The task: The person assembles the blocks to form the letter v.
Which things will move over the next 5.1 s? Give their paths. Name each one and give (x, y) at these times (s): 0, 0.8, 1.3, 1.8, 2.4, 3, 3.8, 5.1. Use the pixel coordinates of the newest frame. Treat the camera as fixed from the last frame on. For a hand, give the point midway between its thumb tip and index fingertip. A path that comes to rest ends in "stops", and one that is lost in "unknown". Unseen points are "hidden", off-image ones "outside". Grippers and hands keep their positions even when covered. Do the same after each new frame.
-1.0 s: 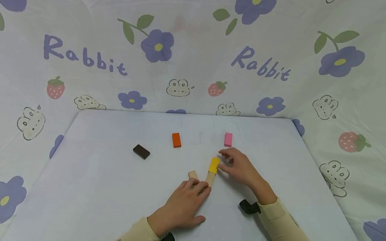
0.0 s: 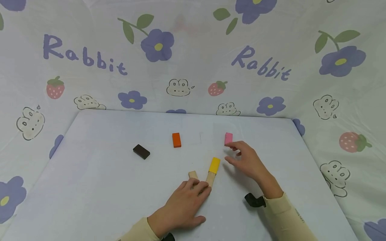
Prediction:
right hand: (226, 149) (231, 145) (232, 142) (232, 139) stops

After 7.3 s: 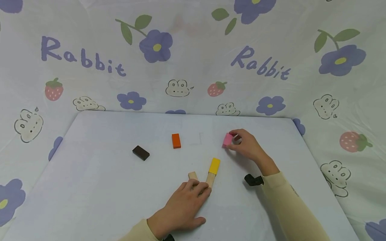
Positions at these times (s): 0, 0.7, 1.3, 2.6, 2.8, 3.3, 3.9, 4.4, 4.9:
pink block: (227, 140) (226, 140) (224, 141) (221, 145) (221, 146) (220, 148) (220, 149) stops
right hand: (229, 138) (227, 138) (226, 139) (223, 143) (223, 143) (222, 145) (222, 146) (221, 148) (221, 150)

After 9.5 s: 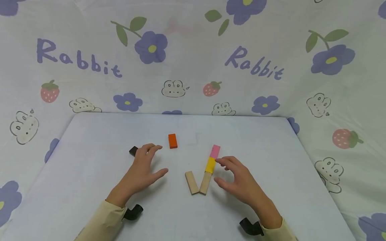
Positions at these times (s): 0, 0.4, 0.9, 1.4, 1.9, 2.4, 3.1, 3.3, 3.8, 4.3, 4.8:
dark brown block: (134, 151) (134, 151) (134, 151) (134, 151) (134, 151) (139, 152) (139, 152) (140, 152) (144, 153) (148, 153) (152, 154)
left hand: (171, 155) (165, 153) (156, 147) (151, 146) (148, 147) (146, 149) (147, 149) (147, 149) (151, 150) (155, 151) (158, 151)
right hand: (217, 165) (217, 167) (211, 176) (206, 185) (203, 190) (201, 193) (203, 190) (203, 190) unknown

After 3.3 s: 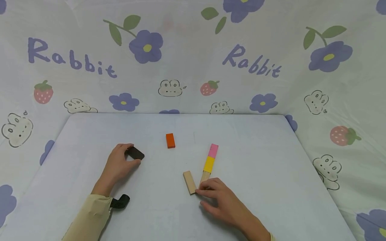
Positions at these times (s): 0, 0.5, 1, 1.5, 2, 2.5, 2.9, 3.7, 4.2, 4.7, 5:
dark brown block: (136, 153) (140, 154) (144, 155) (147, 155) (151, 156) (155, 156) (157, 157) (163, 158) (167, 159) (170, 159) (172, 159)
left hand: (145, 149) (149, 150) (152, 151) (155, 151) (159, 152) (162, 152) (164, 153) (170, 154) (173, 155) (176, 155) (179, 155)

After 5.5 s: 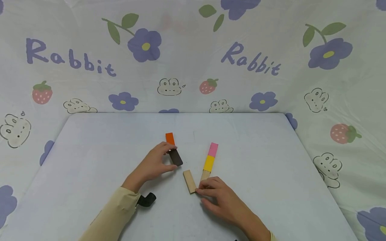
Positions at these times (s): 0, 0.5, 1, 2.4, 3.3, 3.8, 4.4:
dark brown block: (176, 157) (179, 159) (182, 161) stops
left hand: (182, 154) (185, 155) (187, 157) (183, 153) (174, 138) stops

